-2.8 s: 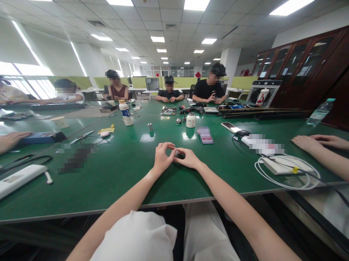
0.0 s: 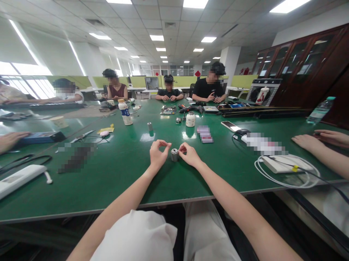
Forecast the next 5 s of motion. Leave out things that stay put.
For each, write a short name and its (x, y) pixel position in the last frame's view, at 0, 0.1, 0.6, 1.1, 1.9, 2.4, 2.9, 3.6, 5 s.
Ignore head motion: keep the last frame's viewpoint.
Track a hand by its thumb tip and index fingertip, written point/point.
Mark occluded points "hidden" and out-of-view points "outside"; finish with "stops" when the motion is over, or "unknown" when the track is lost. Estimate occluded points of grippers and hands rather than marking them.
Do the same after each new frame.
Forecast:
left hand: (170, 145)/(167, 146) (169, 147)/(167, 148) (170, 153)/(169, 151) (173, 146)/(170, 145) (176, 150)/(175, 143) (173, 149)/(173, 144) stops
right hand: (178, 152)/(179, 151) (178, 152)/(180, 151) (178, 152)/(179, 151) (174, 152)/(172, 152) (173, 160)/(173, 154) stops

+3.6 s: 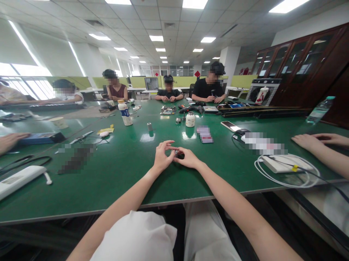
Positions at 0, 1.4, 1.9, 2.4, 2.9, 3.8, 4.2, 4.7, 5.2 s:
left hand: (173, 151)/(175, 143) (172, 152)/(174, 145) (173, 152)/(173, 147) (175, 150)/(173, 145) (169, 153)/(168, 150) (175, 149)/(173, 147) (171, 147)/(170, 145) (173, 151)/(173, 145) (173, 152)/(173, 148)

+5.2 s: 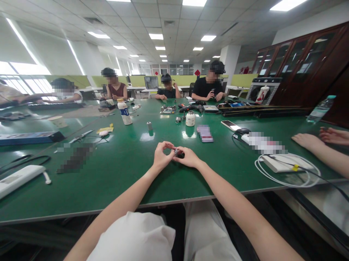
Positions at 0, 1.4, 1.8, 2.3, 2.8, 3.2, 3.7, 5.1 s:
left hand: (172, 151)/(173, 147) (174, 150)/(174, 147) (176, 149)/(174, 144) (175, 147)/(172, 143) (175, 148)/(173, 144) (175, 149)/(172, 144) (168, 151)/(166, 148) (167, 144)/(172, 148)

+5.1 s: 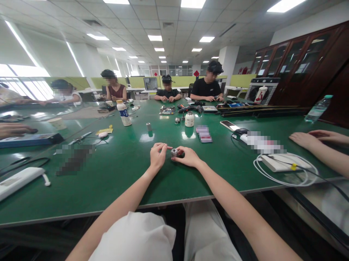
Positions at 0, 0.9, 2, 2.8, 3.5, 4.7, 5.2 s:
left hand: (166, 144)/(171, 149) (175, 150)/(172, 147) (170, 147)/(168, 147) (174, 147)/(170, 146) (175, 149)/(172, 145) (172, 147)/(168, 144) (176, 149)/(171, 146)

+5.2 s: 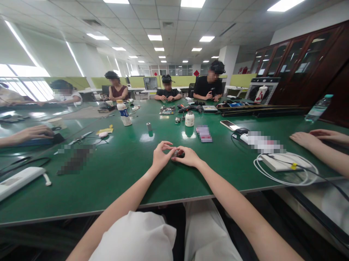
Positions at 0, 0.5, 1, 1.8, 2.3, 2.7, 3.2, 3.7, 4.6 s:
left hand: (176, 149)/(171, 145) (175, 150)/(172, 145) (170, 147)/(166, 144) (173, 147)/(171, 146) (174, 148)/(170, 145) (174, 149)/(171, 146) (169, 150)/(166, 149) (172, 153)/(172, 149) (173, 147)/(169, 144)

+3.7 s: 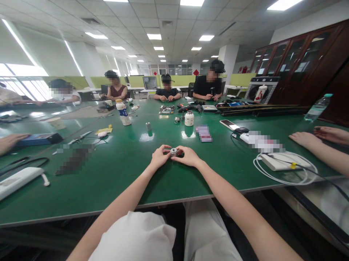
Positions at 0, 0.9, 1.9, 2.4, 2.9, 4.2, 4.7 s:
left hand: (171, 153)/(171, 149) (173, 147)/(169, 144) (172, 145)/(169, 141) (171, 146)/(169, 142) (175, 149)/(171, 144) (173, 147)/(170, 145) (176, 149)/(172, 147)

